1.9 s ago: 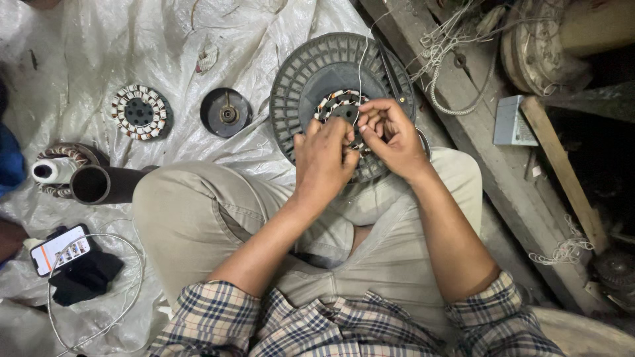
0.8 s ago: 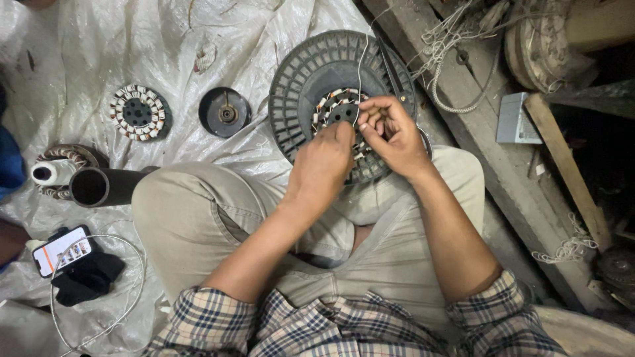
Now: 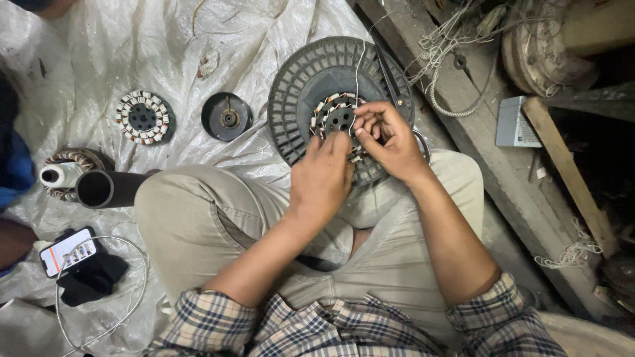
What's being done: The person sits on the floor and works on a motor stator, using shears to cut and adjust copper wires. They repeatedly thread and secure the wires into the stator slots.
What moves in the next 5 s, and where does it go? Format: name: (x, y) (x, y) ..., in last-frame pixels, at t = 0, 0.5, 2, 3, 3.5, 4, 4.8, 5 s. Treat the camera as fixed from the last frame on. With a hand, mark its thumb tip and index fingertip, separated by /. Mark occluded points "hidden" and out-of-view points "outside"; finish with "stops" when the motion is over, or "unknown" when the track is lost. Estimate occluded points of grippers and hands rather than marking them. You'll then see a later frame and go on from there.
left hand: (350, 163)/(344, 149) (348, 142)/(345, 139) (321, 136)/(314, 117) stops
right hand: (357, 133)/(357, 112) (357, 135)/(357, 113) (348, 158)/(330, 139) (352, 158)/(346, 148) (357, 161)/(347, 152) (377, 142)/(375, 135) (348, 156)/(332, 129) (353, 159)/(333, 133)

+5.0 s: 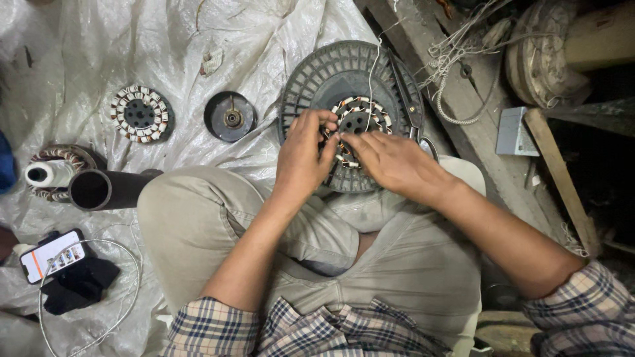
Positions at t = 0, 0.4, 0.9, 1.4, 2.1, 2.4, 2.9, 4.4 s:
wound motor stator with white lead wire: (357, 129) (359, 131) (360, 135) (350, 142) stops
left hand: (335, 139)/(331, 118) (336, 140)/(333, 121) (355, 164)/(354, 143) (364, 179)/(346, 165) (378, 179)/(352, 145) (378, 186)/(357, 151) (380, 180)/(354, 142) (381, 181)/(355, 139)
right hand: (365, 163)/(347, 136) (380, 170)/(374, 159) (366, 198)/(367, 183) (368, 189)/(385, 151) (383, 159)/(392, 139) (390, 153)/(397, 135) (389, 153)/(407, 119) (380, 149)/(423, 102)

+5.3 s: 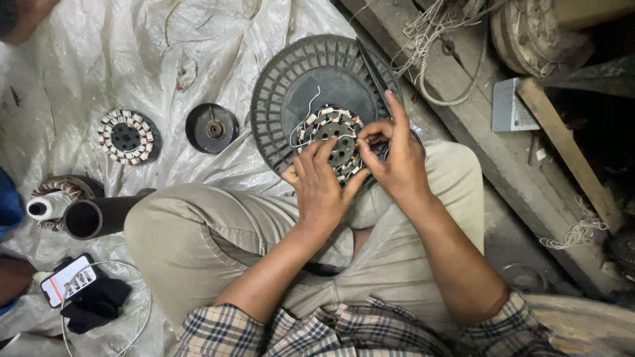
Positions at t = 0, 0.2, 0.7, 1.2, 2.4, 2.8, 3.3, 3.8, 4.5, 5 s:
large metal shears: (386, 95) (386, 95) (386, 95) (386, 95) (383, 194) (382, 205) (385, 200) stops
left hand: (368, 175)/(330, 138) (367, 174)/(329, 138) (366, 174)/(329, 137) (365, 172)/(328, 137) (367, 177)/(337, 130) (364, 176)/(334, 129) (365, 174)/(336, 129) (364, 176)/(349, 136) stops
right hand: (360, 142)/(392, 90) (360, 143)/(379, 87) (356, 139)/(342, 94) (392, 132)/(399, 104) (375, 220)/(367, 205) (380, 230)/(368, 216) (386, 225)/(375, 215) (385, 223)/(375, 213) (386, 225)/(373, 213) (380, 223)/(371, 211)

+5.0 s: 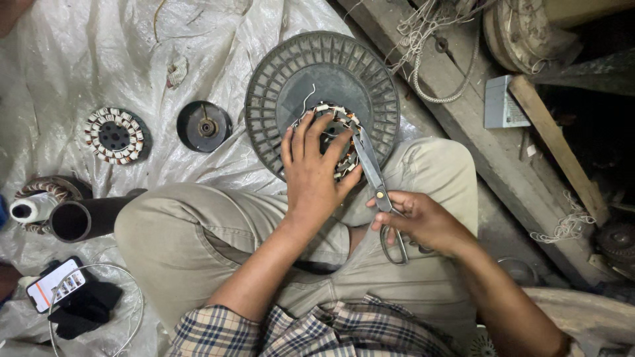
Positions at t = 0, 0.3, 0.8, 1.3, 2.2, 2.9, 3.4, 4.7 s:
large metal shears: (380, 194) (380, 198) (383, 200) (384, 197) (398, 194) stops
right hand: (377, 218)/(367, 206) (378, 221)/(371, 205) (382, 224)/(369, 214) (385, 221)/(369, 213) (401, 218)/(382, 212) (394, 217)/(380, 208) (393, 215)/(378, 207) (398, 216)/(387, 199)

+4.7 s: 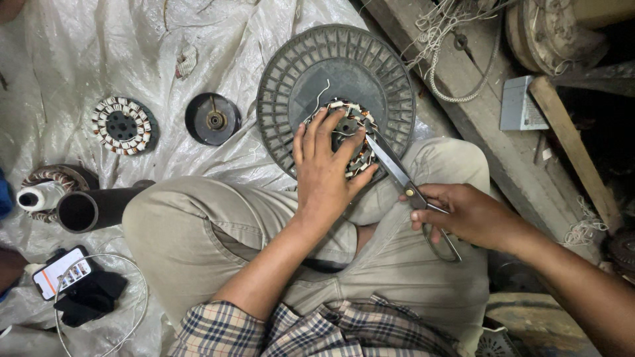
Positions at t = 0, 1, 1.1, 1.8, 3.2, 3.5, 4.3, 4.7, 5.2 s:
large metal shears: (410, 191) (396, 195) (394, 194) (396, 200) (399, 193) (389, 194) (384, 195) (418, 191) (376, 99)
left hand: (375, 171)/(362, 135) (371, 171)/(363, 138) (372, 172)/(359, 136) (371, 169)/(362, 129) (373, 168)/(364, 132) (370, 169)/(362, 128) (366, 173)/(360, 128) (366, 173)/(359, 127) (368, 173)/(352, 120)
right hand: (408, 217)/(397, 199) (397, 218)/(396, 207) (392, 214)/(400, 200) (393, 225)/(380, 210) (399, 216)/(384, 202) (386, 216)/(384, 202) (380, 213)/(385, 191) (410, 217)/(410, 200) (385, 116)/(390, 101)

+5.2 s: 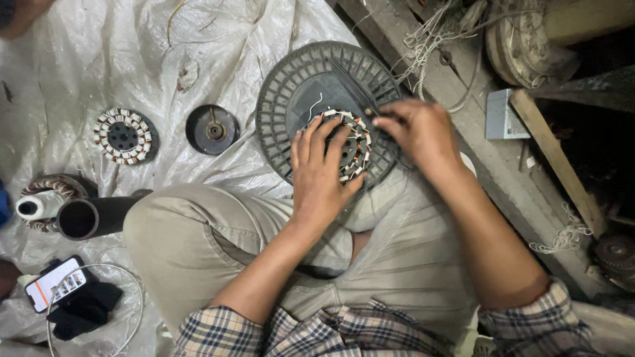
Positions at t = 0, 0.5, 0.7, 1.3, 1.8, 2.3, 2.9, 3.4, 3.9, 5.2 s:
left hand: (362, 179)/(347, 128) (360, 182)/(345, 132) (353, 186)/(342, 134) (346, 198)/(348, 139) (343, 154)/(346, 136) (354, 154)/(358, 142) (349, 153)/(347, 138) (355, 157)/(348, 145) (347, 154)/(346, 143) (356, 168)/(358, 148)
right hand: (377, 125)/(381, 113) (360, 143)/(363, 135) (375, 128)/(382, 122) (360, 153)/(361, 135) (358, 155)/(357, 137) (366, 152)/(367, 130) (356, 153)/(361, 131) (354, 160)/(361, 124) (371, 158)/(377, 115) (363, 161)/(367, 155)

